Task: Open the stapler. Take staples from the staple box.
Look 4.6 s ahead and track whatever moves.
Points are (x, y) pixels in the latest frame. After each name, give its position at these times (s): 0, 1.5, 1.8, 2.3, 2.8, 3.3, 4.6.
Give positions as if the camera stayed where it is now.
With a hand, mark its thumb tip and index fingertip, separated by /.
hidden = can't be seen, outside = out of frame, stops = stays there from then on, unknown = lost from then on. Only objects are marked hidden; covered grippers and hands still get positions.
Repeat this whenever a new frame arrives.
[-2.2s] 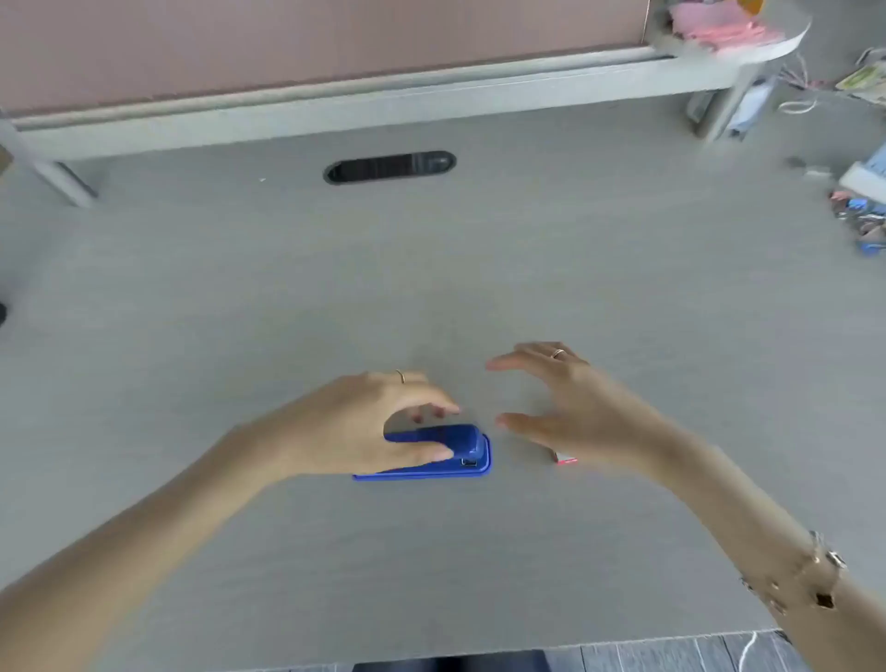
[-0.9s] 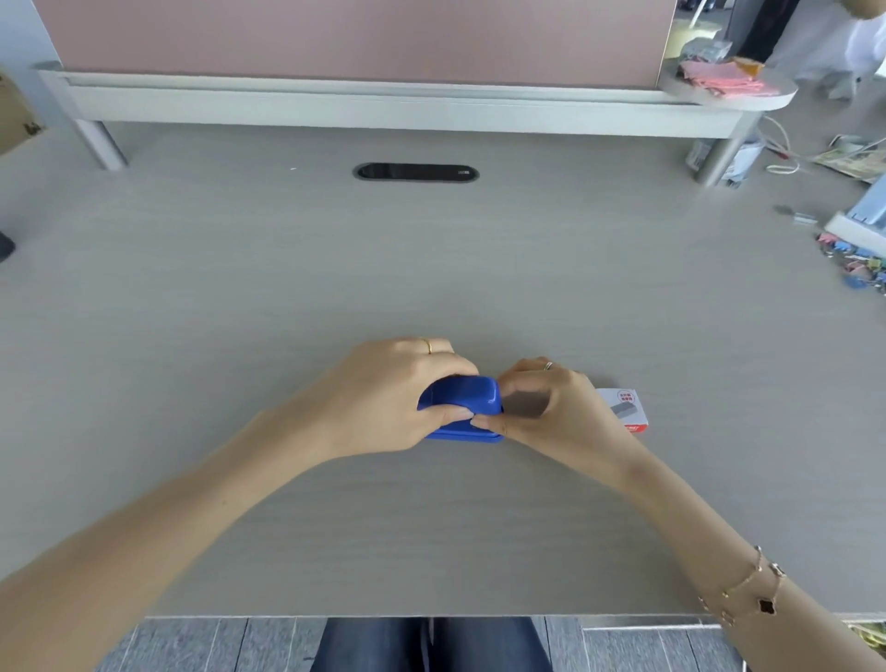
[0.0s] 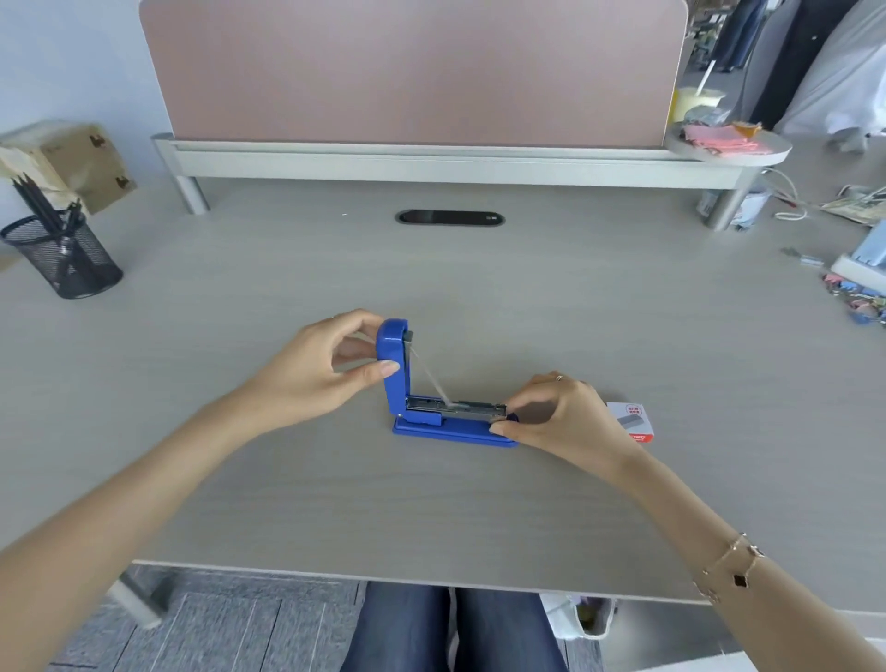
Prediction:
blue stapler: (438, 414) (459, 455) stops
red and white staple box: (626, 423) (626, 423) (626, 423) (648, 441) (663, 458) (665, 463) (692, 484)
left hand: (400, 365)/(402, 342) (472, 411)/(476, 371) (582, 446)/(577, 397) (614, 446)/(597, 416) (620, 462)/(603, 429) (587, 457)/(574, 424) (586, 449)/(567, 419)
right hand: (496, 425)/(505, 421) (592, 424)/(587, 401) (637, 436)/(636, 391) (659, 451)/(645, 416) (668, 456)/(649, 423) (674, 457)/(658, 425) (639, 463)/(630, 416)

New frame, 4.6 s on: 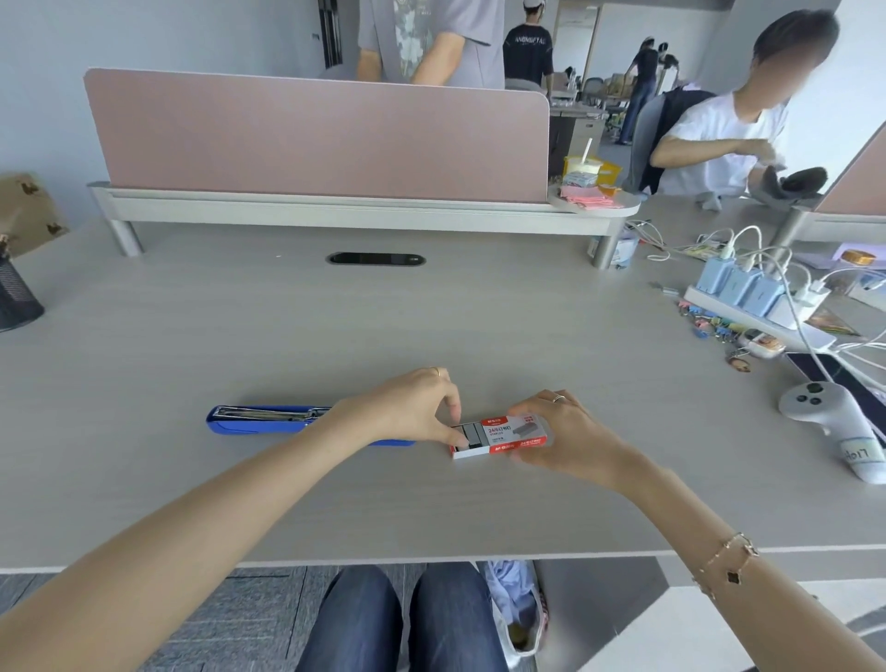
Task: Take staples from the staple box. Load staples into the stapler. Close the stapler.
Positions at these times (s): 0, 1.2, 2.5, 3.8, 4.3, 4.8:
blue stapler: (307, 420) (307, 420) (307, 420) (287, 431) (310, 426) (334, 424)
strip of staples: hidden (434, 407) (362, 412) (346, 417) (346, 417) hidden
left hand: (470, 440)/(457, 418) (436, 387)/(421, 406) (377, 416)/(380, 406) (230, 414)/(237, 394) (336, 388)/(343, 373) (354, 419)/(362, 402)
right hand: (514, 450)/(508, 412) (442, 421)/(453, 403) (395, 407)/(396, 402) (395, 438)/(402, 421) (399, 436)/(401, 417) (396, 422)/(398, 403)

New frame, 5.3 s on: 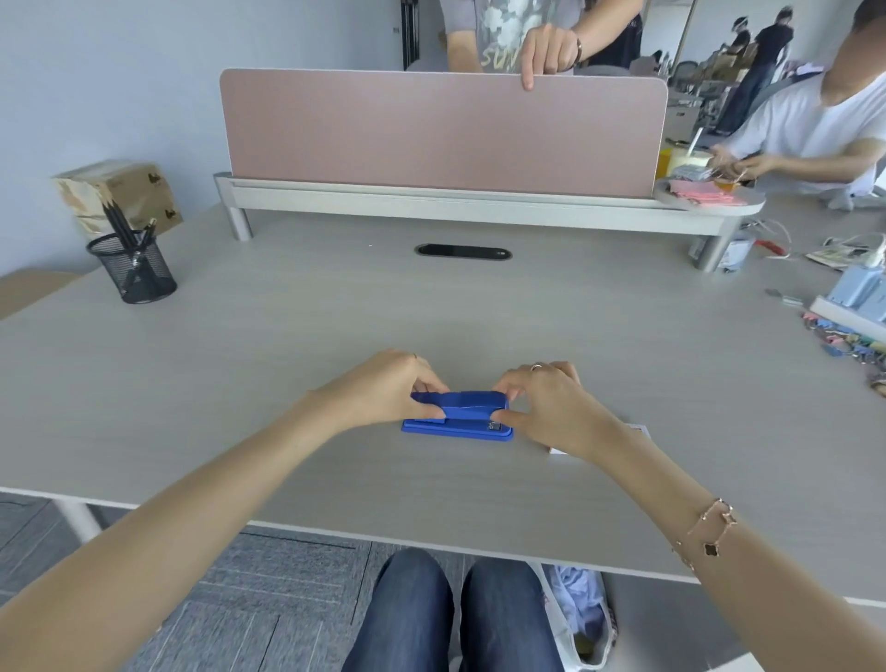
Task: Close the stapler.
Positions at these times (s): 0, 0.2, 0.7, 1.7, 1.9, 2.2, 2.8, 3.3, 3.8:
blue stapler: (460, 414) (459, 416) (459, 416) (458, 413) (458, 414) (465, 387) (474, 282) (471, 254) (471, 254)
left hand: (443, 413)/(451, 402) (444, 414)/(453, 403) (443, 416)/(450, 403) (428, 427)/(431, 408) (428, 423)/(432, 407) (436, 397)/(438, 385) (453, 289)/(453, 280) (455, 262)/(451, 258) (455, 262)/(456, 258)
right hand: (493, 402)/(492, 394) (493, 406)/(496, 400) (492, 406)/(493, 391) (490, 436)/(492, 415) (489, 436)/(494, 418) (498, 407)/(503, 393) (500, 296)/(504, 286) (491, 268)/(493, 260) (490, 269)/(492, 263)

